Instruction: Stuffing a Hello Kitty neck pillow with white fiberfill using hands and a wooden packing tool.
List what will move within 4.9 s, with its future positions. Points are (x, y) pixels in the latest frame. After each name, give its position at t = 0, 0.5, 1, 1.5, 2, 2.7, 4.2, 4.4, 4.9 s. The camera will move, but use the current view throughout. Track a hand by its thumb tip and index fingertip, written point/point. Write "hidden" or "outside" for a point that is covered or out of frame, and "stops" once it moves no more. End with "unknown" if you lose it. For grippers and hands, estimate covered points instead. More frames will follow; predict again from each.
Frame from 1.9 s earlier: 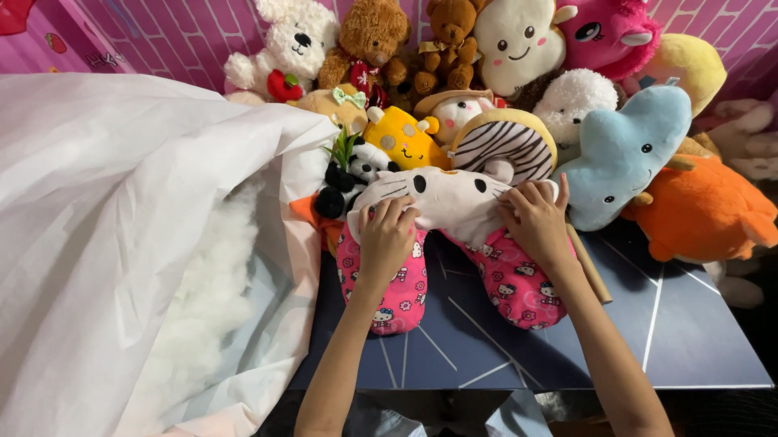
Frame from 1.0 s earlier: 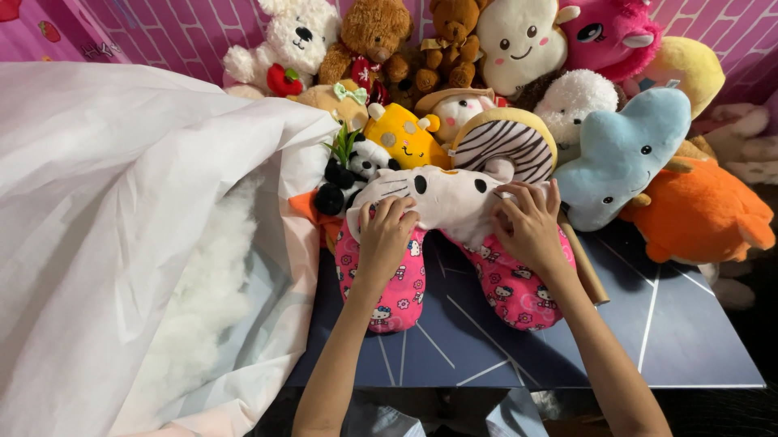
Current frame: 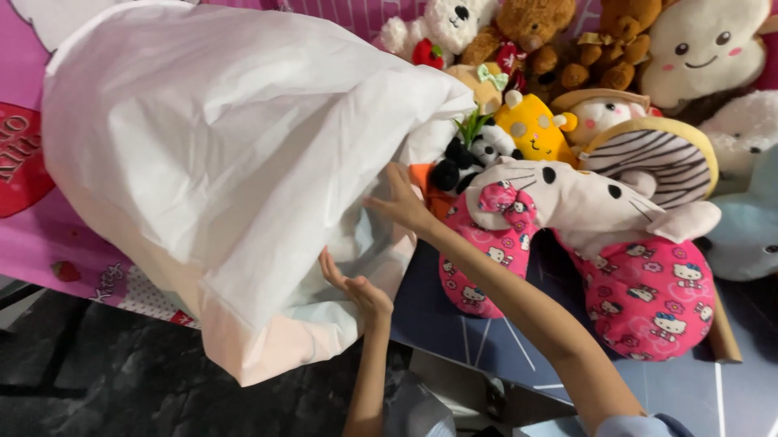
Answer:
handful of white fiberfill: hidden hidden (385, 200) (380, 202) (430, 161) (600, 173) (639, 232) (644, 235) (633, 236)
left hand: (355, 282)/(326, 252) (374, 264)/(347, 228) (389, 244)/(354, 226) (395, 235)/(383, 197) (353, 240)/(341, 202) (480, 223)/(471, 195) (616, 246)/(626, 244) (628, 260)/(623, 240) (630, 267)/(619, 250)
right hand: (358, 202)/(372, 162) (363, 223)/(363, 197) (412, 201)/(398, 182) (393, 219)/(379, 201) (453, 175)/(444, 155) (627, 188)/(631, 158) (665, 232)/(657, 236) (658, 242)/(669, 246) (631, 238)/(653, 250)

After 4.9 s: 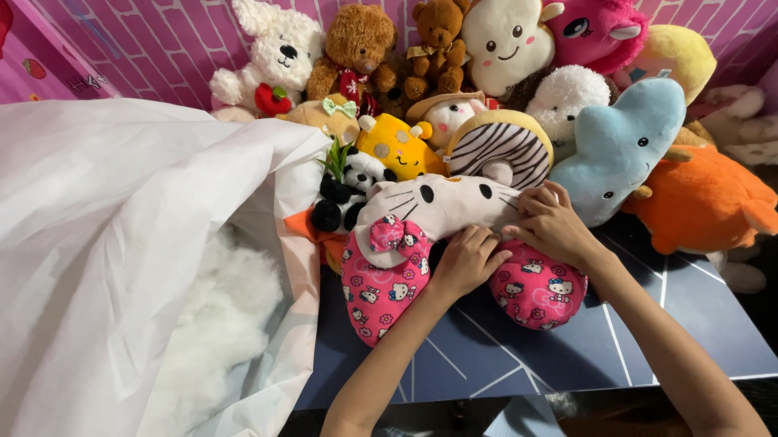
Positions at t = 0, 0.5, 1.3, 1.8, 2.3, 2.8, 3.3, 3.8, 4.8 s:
left hand: (510, 255)/(498, 241) (505, 254)/(498, 246) (507, 250)/(504, 242) (504, 240)/(501, 215) (508, 249)/(512, 230) (506, 248)/(503, 246) (512, 254)/(512, 244) (511, 239)/(514, 232) (522, 230)/(519, 225)
right hand: (502, 229)/(523, 232) (507, 229)/(517, 222) (509, 227)/(521, 230) (509, 242)/(511, 230) (504, 236)/(520, 245) (535, 242)/(524, 230) (517, 231)/(523, 229) (555, 214)/(538, 210) (579, 216)/(548, 204)

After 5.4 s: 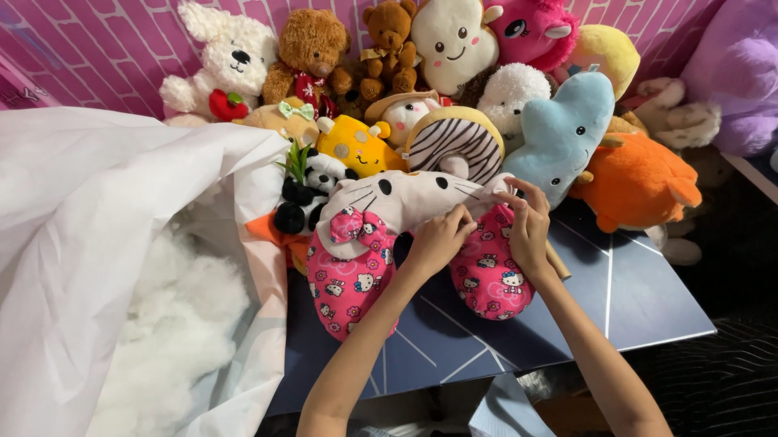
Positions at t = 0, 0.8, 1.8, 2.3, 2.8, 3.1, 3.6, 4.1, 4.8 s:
wooden packing stick: (556, 259) (556, 259) (556, 259) (556, 259) (556, 259) (556, 259) (556, 259) (541, 238) (607, 192)
left hand: (472, 226)/(467, 225) (472, 240)/(466, 225) (454, 226)/(452, 227) (455, 227)/(462, 216) (450, 225)/(455, 209) (447, 227)/(452, 220) (450, 231)/(452, 229) (445, 232)/(440, 229) (441, 234)/(439, 233)
right hand: (523, 199)/(494, 193) (476, 229)/(476, 223) (468, 229)/(465, 221) (473, 231)/(481, 222) (466, 219)/(489, 206) (478, 206)/(490, 202) (491, 208)/(480, 208) (546, 268)/(559, 249) (659, 165)/(659, 178)

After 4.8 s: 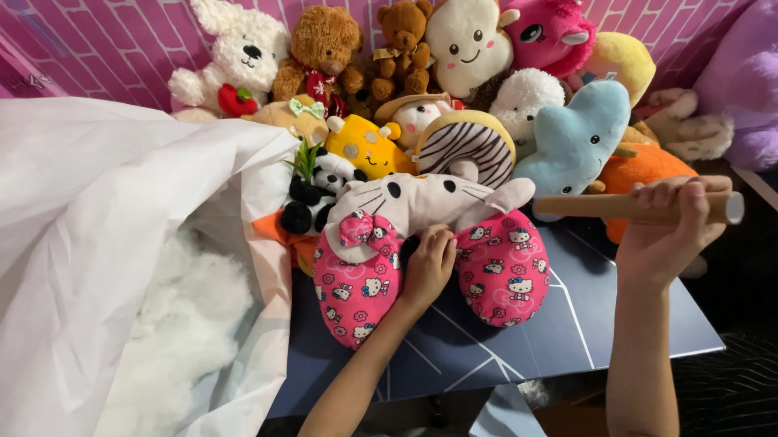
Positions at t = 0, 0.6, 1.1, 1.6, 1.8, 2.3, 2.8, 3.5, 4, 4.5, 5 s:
wooden packing stick: (635, 208) (479, 203) (517, 201) (481, 199) (478, 202) (476, 200) (472, 205) (467, 214) (491, 199) (495, 203) (478, 204)
right hand: (690, 182)/(689, 194) (459, 196)/(468, 212) (514, 179)/(526, 205) (459, 182)/(477, 202) (457, 187)/(474, 205) (471, 173)/(486, 194) (450, 196)/(463, 210) (445, 206)/(456, 223) (471, 184)/(487, 202) (478, 189)/(485, 202) (461, 189)/(480, 209)

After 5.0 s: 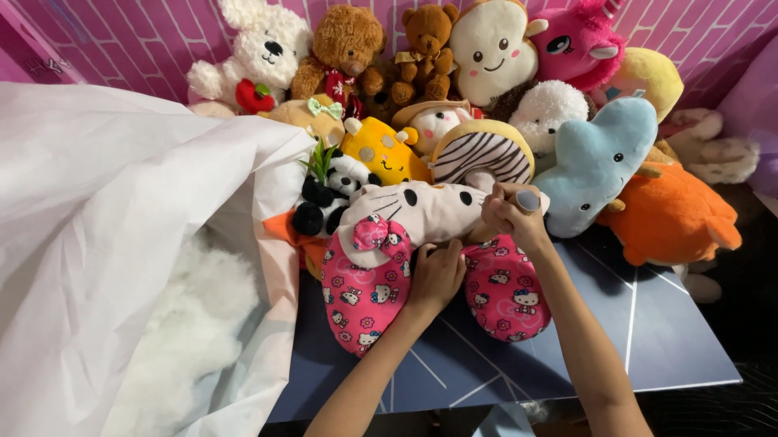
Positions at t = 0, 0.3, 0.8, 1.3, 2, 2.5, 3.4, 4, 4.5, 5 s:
wooden packing stick: (501, 217) (502, 220) (506, 211) (521, 212) (521, 210) (529, 206) (515, 211) (504, 211) (506, 214) (527, 214)
right hand: (484, 200)/(502, 222) (482, 207)/(502, 228) (489, 198)/(506, 217) (515, 194)/(527, 214) (507, 194)/(519, 214) (513, 183)/(526, 207) (492, 204)/(504, 220) (480, 207)/(497, 219) (482, 208)/(497, 223) (512, 194)/(526, 219)

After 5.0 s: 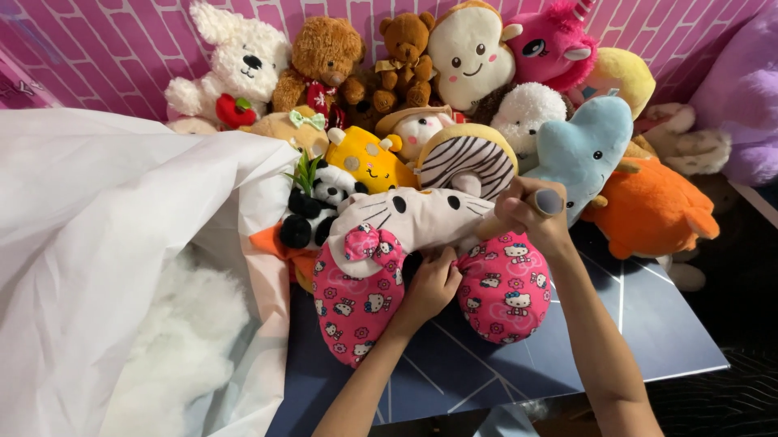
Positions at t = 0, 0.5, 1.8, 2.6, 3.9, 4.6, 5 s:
wooden packing stick: (513, 216) (489, 228) (486, 224) (488, 227) (474, 243) (483, 261) (502, 259)
left hand: (457, 268)/(455, 268) (458, 262)/(455, 260) (452, 263)/(446, 262) (451, 261)/(449, 262) (434, 271)/(432, 274) (435, 263)/(436, 269) (435, 263)/(435, 272)
right hand: (497, 197)/(512, 221) (469, 217)/(481, 233) (468, 218)/(482, 233) (467, 217)/(482, 232) (460, 234)/(476, 249) (484, 263)/(478, 261) (506, 259)/(497, 257)

